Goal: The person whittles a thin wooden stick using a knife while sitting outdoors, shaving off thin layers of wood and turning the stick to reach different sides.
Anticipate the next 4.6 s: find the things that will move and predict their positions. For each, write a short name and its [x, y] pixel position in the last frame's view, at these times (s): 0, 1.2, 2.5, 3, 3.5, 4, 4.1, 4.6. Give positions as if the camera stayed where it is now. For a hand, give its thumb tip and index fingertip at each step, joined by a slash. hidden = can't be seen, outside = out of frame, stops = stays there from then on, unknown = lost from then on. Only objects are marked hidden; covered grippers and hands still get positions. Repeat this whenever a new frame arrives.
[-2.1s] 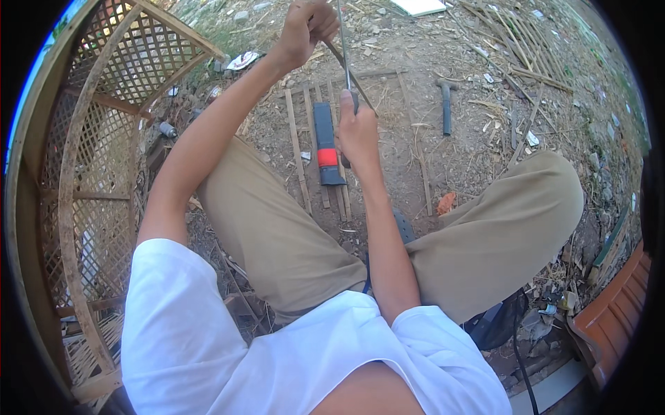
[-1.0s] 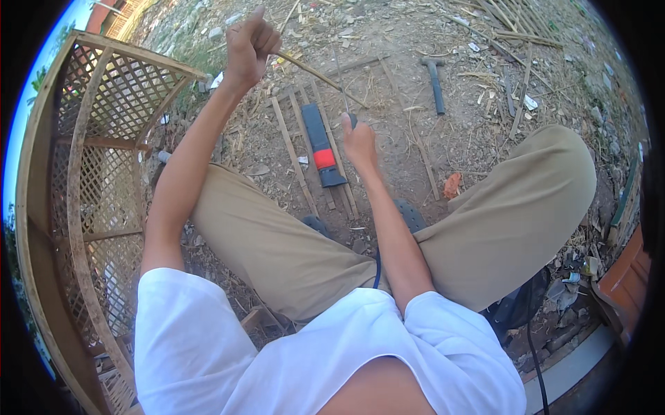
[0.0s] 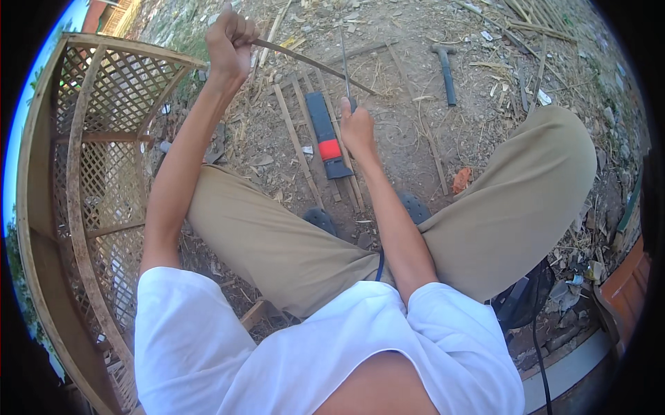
long knife with dark handle: [348, 85] [348, 92] [265, 76] [235, 103] [306, 136] [313, 155] [315, 155] [336, 158]
thin wooden stick: [303, 59] [294, 60] [195, 103] [168, 122] [206, 195] [261, 225] stops
left hand: [231, 2]/[227, 34] [205, 13]/[208, 38] [156, 52]/[160, 72] [114, 74]/[113, 62] [198, 135]/[194, 133] [242, 175]/[237, 175] [240, 144]/[236, 143] [254, 106]/[251, 97]
right hand: [343, 101]/[346, 121] [345, 115]/[352, 130] [271, 119]/[283, 113] [239, 143]/[255, 135] [327, 156]/[327, 149] [335, 176]/[345, 166] [339, 176]/[350, 167] [356, 179]/[364, 170]

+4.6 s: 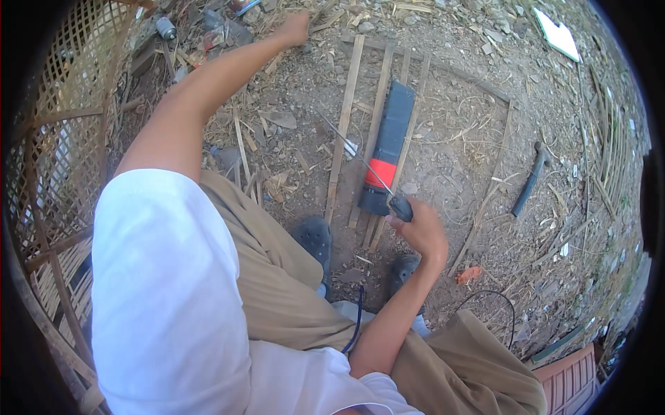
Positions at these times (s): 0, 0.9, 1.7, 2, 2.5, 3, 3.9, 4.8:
long knife with dark handle: [376, 176] [358, 183] [449, 185] [494, 188] [521, 198] [509, 199] [475, 179] [415, 171]
thin dark wooden stick: hidden [135, 23] outside outside [527, 182] [538, 181] [511, 255] [423, 191]
right hand: [388, 220]/[398, 211] [388, 223]/[403, 217] [436, 224]/[447, 229] [464, 216]/[465, 229] [499, 215]/[474, 225] [466, 227]/[442, 231] [450, 214]/[426, 216] [404, 199]/[403, 200]

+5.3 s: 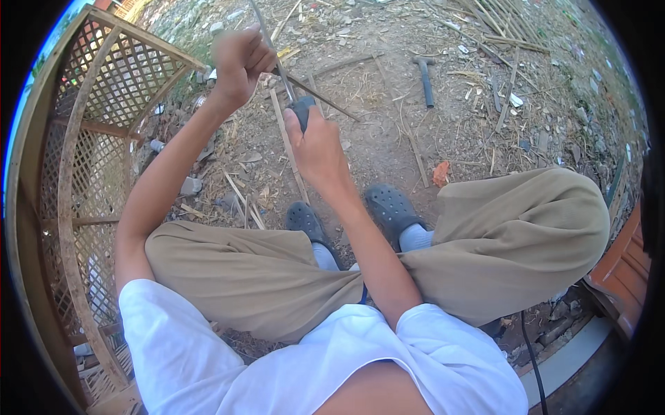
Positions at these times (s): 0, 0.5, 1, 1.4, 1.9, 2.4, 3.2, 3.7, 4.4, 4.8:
long knife with dark handle: [287, 83] [328, 104] [335, 114] [359, 128] [304, 77] [317, 84] [301, 82] [322, 101] [356, 134] [328, 89]
thin dark wooden stick: [306, 88] [302, 71] [296, 75] [295, 68] [308, 63] [307, 62] [301, 76] [297, 75] [288, 75] [290, 59]
left hand: [253, 26]/[235, 59] [261, 10]/[242, 42] [239, 15]/[226, 43] [240, 9]/[233, 29] [261, 7]/[262, 26] [268, 12]/[287, 14] [244, 17]/[239, 54] [249, 12]/[242, 49] [231, 7]/[235, 34] [274, 10]/[290, 14]
right hand: [295, 115]/[307, 132] [328, 116]/[333, 131] [335, 130]/[341, 143] [354, 137]/[356, 151] [303, 101]/[308, 116] [316, 103]/[316, 120] [306, 107]/[313, 126] [322, 116]/[326, 133] [347, 147]/[354, 156] [330, 109]/[331, 130]

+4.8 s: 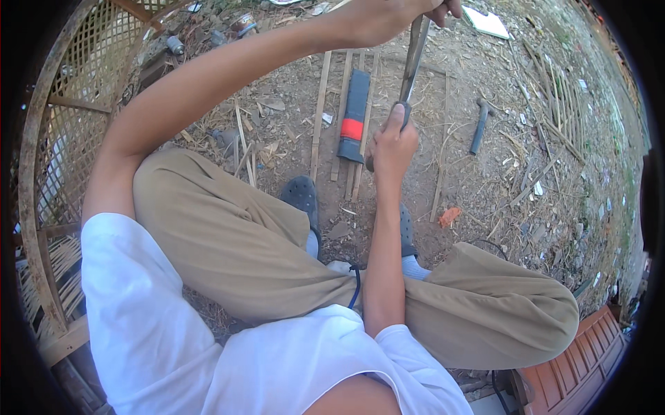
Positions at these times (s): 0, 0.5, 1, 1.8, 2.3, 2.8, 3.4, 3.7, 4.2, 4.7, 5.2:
long knife with dark handle: [406, 88] [389, 93] [380, 96] [397, 103] [389, 114] [414, 91] [398, 100] [394, 97] [372, 86] [387, 89] [380, 110]
thin dark wooden stick: [415, 47] [398, 77] [385, 75] [395, 60] [397, 70] [425, 59] [399, 61] [403, 60] [390, 73] [402, 68] [395, 65]
left hand: outside/[449, 6] outside/[442, 8] outside outside/[420, 4] outside/[445, 1] [487, 7]/[487, 36] outside/[389, 12] outside/[394, 16] outside/[376, 5] outside/[398, 6] outside
right hand: [397, 109]/[383, 128] [377, 99]/[365, 111] [364, 111]/[362, 121] [382, 121]/[371, 135] [379, 120]/[371, 135] [401, 103]/[390, 117] [406, 106]/[385, 124] [420, 101]/[373, 127] [379, 95]/[347, 128] [393, 97]/[364, 128] [383, 113]/[360, 135]

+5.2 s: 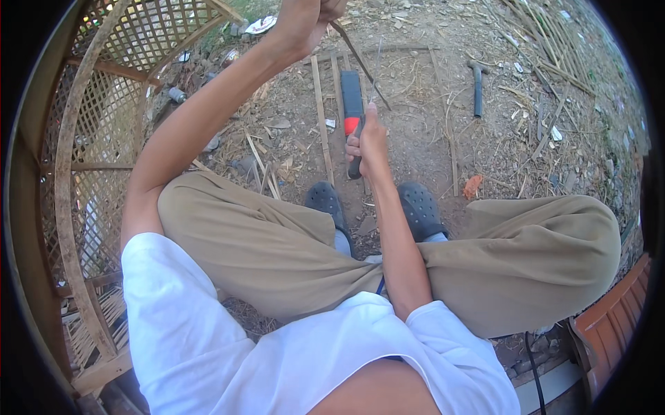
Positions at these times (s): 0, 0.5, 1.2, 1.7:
long knife with dark handle: [371, 104] [373, 98] [388, 124] [388, 118]
left hand: outside/[312, 5] outside/[300, 6] outside/[298, 2] outside/[292, 1]
right hand: [375, 105]/[359, 132] [373, 105]/[365, 133] [386, 128]/[377, 151] [390, 124]/[382, 148]

